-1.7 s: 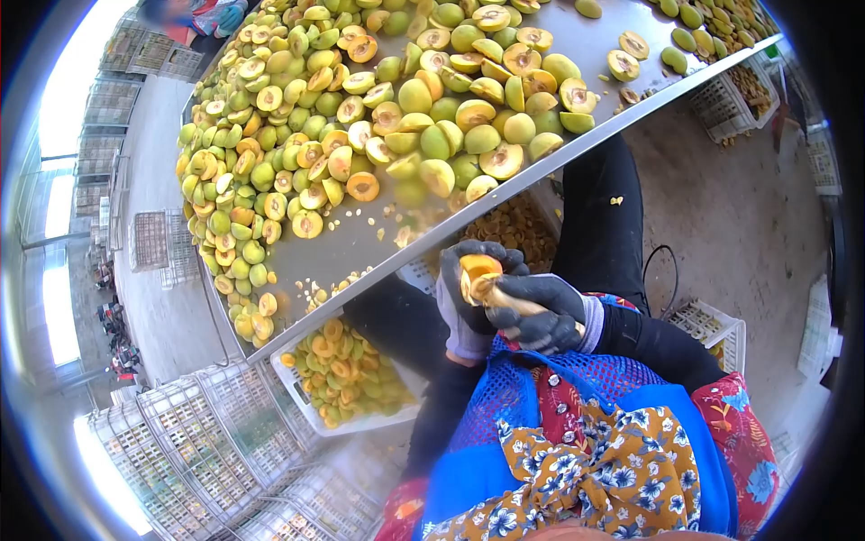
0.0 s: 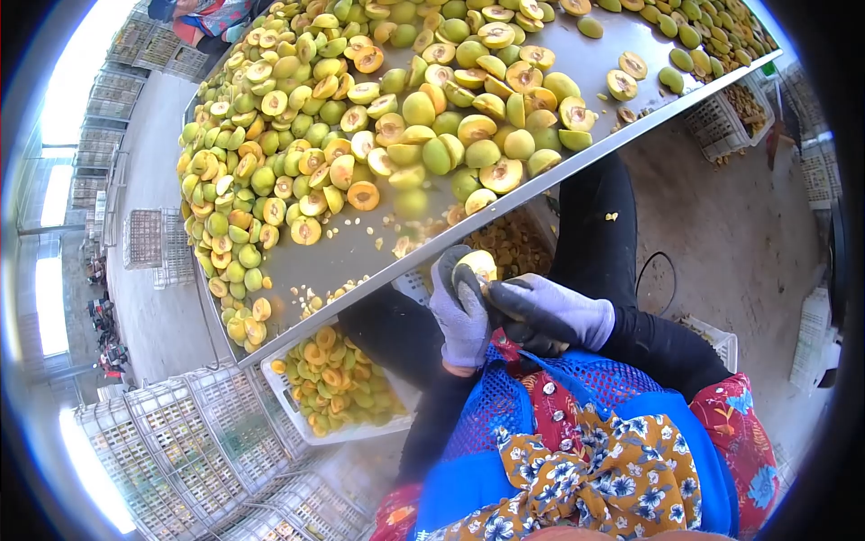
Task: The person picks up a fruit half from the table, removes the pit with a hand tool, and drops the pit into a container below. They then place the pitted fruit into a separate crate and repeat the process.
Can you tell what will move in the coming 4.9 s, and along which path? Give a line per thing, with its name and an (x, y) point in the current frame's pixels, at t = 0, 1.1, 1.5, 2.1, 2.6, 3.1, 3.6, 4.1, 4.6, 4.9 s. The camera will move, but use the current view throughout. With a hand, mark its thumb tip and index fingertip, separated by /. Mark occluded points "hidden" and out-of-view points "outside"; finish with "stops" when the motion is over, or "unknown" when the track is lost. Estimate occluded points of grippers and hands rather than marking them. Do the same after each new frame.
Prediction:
pitting tool with wooden handle: (489, 287) (488, 290) (485, 263) (481, 287) (495, 299) (493, 283) (484, 261) (476, 284) (484, 289) (486, 294)
yellow-green fruit half: (411, 204) (411, 204) (434, 247) (462, 273) (478, 276) hidden hidden hidden hidden hidden
orange-fleshed fruit half: (364, 196) (364, 196) (364, 196) (364, 196) (364, 196) (364, 196) (397, 218) (456, 273) (468, 278) (473, 284)
left hand: (460, 270)/(465, 254) (410, 215)/(381, 206) (396, 229)/(427, 222) (463, 262)/(469, 250) (451, 258)/(482, 259) (326, 302)/(305, 296) (404, 219)/(391, 207) (448, 266)/(453, 250) (464, 271)/(463, 261) (466, 278)/(467, 267)
right hand: (493, 290)/(506, 325) (493, 297)/(496, 319) (490, 284)/(501, 269) (480, 309)/(495, 284) (499, 278)/(507, 316) (500, 296)/(504, 279) (486, 280)/(493, 257) (480, 302)/(493, 283) (485, 311)/(503, 289) (490, 319)/(506, 296)

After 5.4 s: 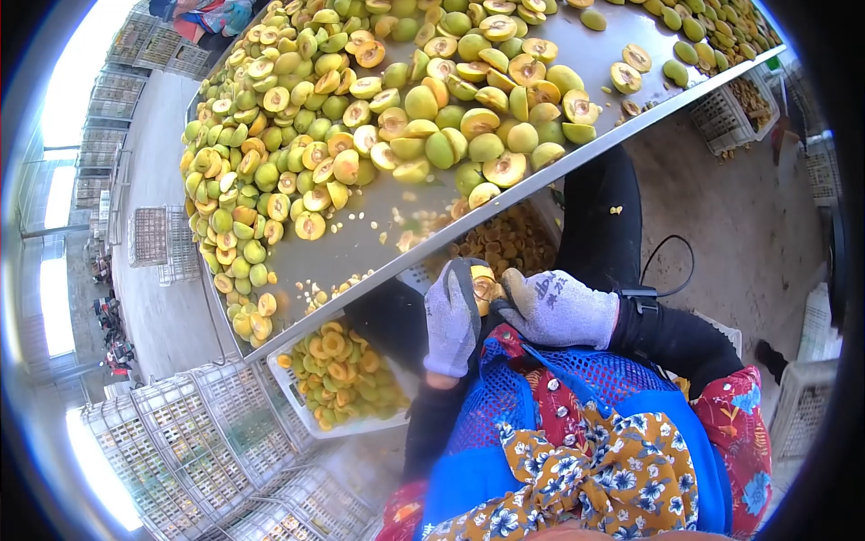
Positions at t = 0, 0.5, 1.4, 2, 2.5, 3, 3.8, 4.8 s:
pitting tool with wooden handle: (497, 292) (503, 290) (495, 306) (503, 287) (507, 282) (478, 286) (491, 288) (507, 282)
orange-fleshed fruit half: (481, 285) (490, 276) (446, 297) hidden hidden hidden hidden hidden
yellow-green fruit half: (411, 170) (411, 170) (411, 170) (411, 170) (447, 250) (451, 278) (458, 277) (478, 279)
left hand: (476, 277)/(481, 270) (475, 270)/(479, 263) (423, 287)/(429, 282) (405, 171)/(390, 164) (469, 267)/(448, 236) (435, 268)/(453, 253) (482, 295)/(462, 256) (491, 268)/(483, 245)
right hand: (500, 313)/(516, 291) (492, 299)/(496, 326) (496, 289)/(501, 321) (500, 279)/(492, 292) (507, 263)/(500, 298) (484, 308)/(490, 287) (490, 303)/(500, 290) (496, 292)/(497, 298)

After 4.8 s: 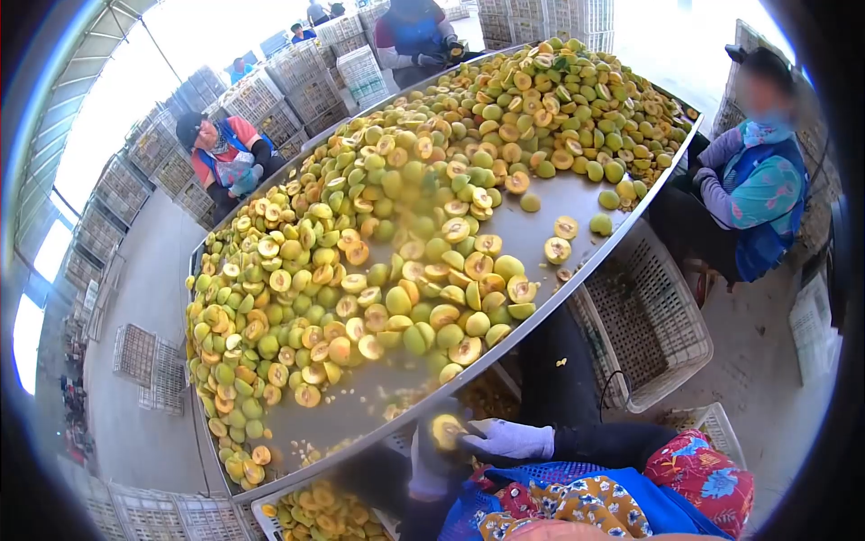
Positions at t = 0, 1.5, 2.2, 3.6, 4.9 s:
pale yellow fruit half: (450, 372) (450, 372) (450, 372) (455, 422) hidden
left hand: (458, 424)/(451, 408) (452, 427)/(467, 420) (346, 472)/(333, 474) (434, 415)/(450, 408) (408, 354)/(384, 352)
right hand: (461, 438)/(465, 444) (472, 433)/(468, 453) (472, 435)/(474, 443) (464, 439)/(470, 453) (480, 434)/(475, 412)

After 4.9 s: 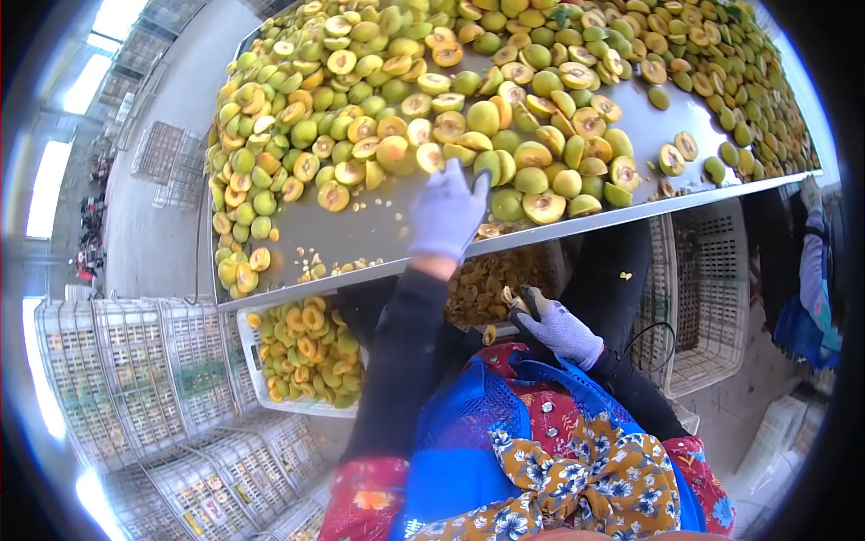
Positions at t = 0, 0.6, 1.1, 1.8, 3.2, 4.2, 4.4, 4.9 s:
pitting tool with wooden handle: (516, 302) (533, 288) (501, 307) (512, 331) (527, 283) (511, 311) (521, 322) (532, 328)
green fruit half: (487, 168) (477, 256) (490, 292) (499, 305) hidden hidden hidden hidden
yellow-orange fruit half: (458, 154) (458, 154) (458, 154) (458, 154) (483, 213) (515, 293) (519, 296) (529, 306)
left hand: (484, 181)/(452, 169) (452, 237)/(473, 230) (472, 274)/(489, 270) (479, 288)/(502, 287) (475, 211)/(473, 193) (494, 281)/(500, 276) (490, 282)/(511, 277) (497, 281)/(522, 278)
right hand: (520, 313)/(523, 284) (534, 304)/(533, 279) (502, 330)/(507, 319) (515, 313)/(509, 341) (527, 301)/(529, 291) (510, 317)/(505, 340) (527, 306)/(519, 333) (537, 309)/(532, 338)

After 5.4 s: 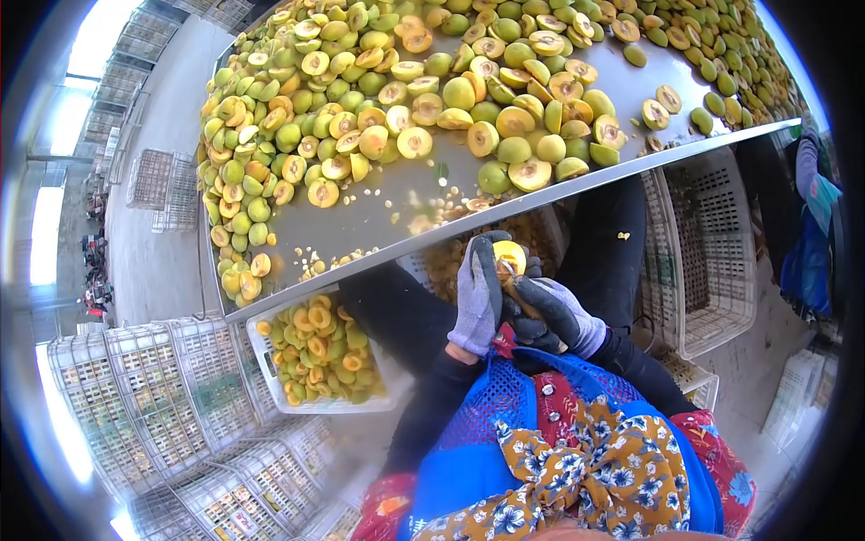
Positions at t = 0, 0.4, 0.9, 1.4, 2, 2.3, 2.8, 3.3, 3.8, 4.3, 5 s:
pitting tool with wooden handle: (516, 288) (516, 286) (509, 283) (518, 280) (528, 277) (538, 277) (551, 274) (557, 271) (557, 278) (548, 286) hidden
yellow-orange fruit half: (508, 258) (507, 271) (469, 283) hidden hidden hidden hidden hidden hidden hidden hidden
yellow-green fruit half: hidden hidden hidden hidden (457, 213) (491, 239) (471, 230) (466, 218) (491, 236) (523, 271) (554, 279)
left hand: (484, 242)/(503, 238) (499, 267)/(498, 253) (468, 288)/(462, 269) (515, 181)/(516, 139) (446, 216)/(452, 191) (482, 254)/(484, 217) (476, 226)/(468, 210) (468, 223)/(448, 194) (488, 224)/(494, 216) (548, 284)/(526, 241) (544, 282)/(545, 263)
right hand: (519, 279)/(513, 310) (510, 295)/(519, 308) (513, 295)/(518, 304) (531, 309)/(525, 299) (533, 330)/(526, 275) (539, 314)/(535, 275) (552, 292)/(542, 279) (560, 290)/(552, 279) (555, 311)/(559, 283) (551, 310)/(568, 299) (579, 340)/(571, 326)

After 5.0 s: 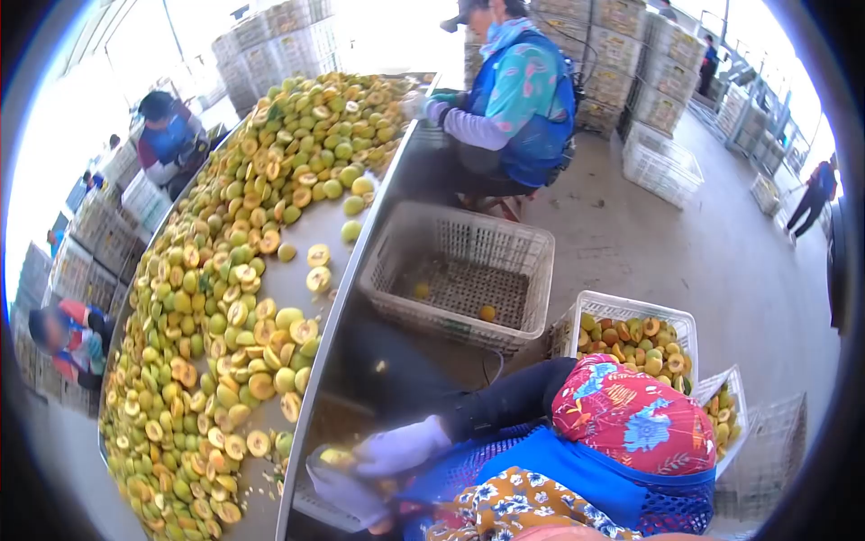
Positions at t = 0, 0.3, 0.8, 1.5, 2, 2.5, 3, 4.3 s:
pitting tool with wooden handle: hidden hidden hidden hidden (352, 471) (319, 449) (323, 475) (344, 483)
large fruit half with pit: (291, 406) (291, 406) (291, 406) (291, 406) (291, 406) (270, 435) (315, 472) (335, 474)
left hand: (332, 467)/(326, 457) (348, 463)/(337, 452) (332, 449)/(318, 440) (262, 456)/(243, 444) (290, 432)/(271, 422) (264, 436)/(263, 426) (293, 478)/(297, 468) (309, 479)/(324, 465)
right hand: (359, 477)/(367, 471) (379, 473)/(395, 487) (366, 478)/(394, 483) (363, 499)/(363, 492) (349, 477)/(369, 482) (334, 466)/(332, 455) (330, 486)/(337, 477) (340, 473)/(350, 485)

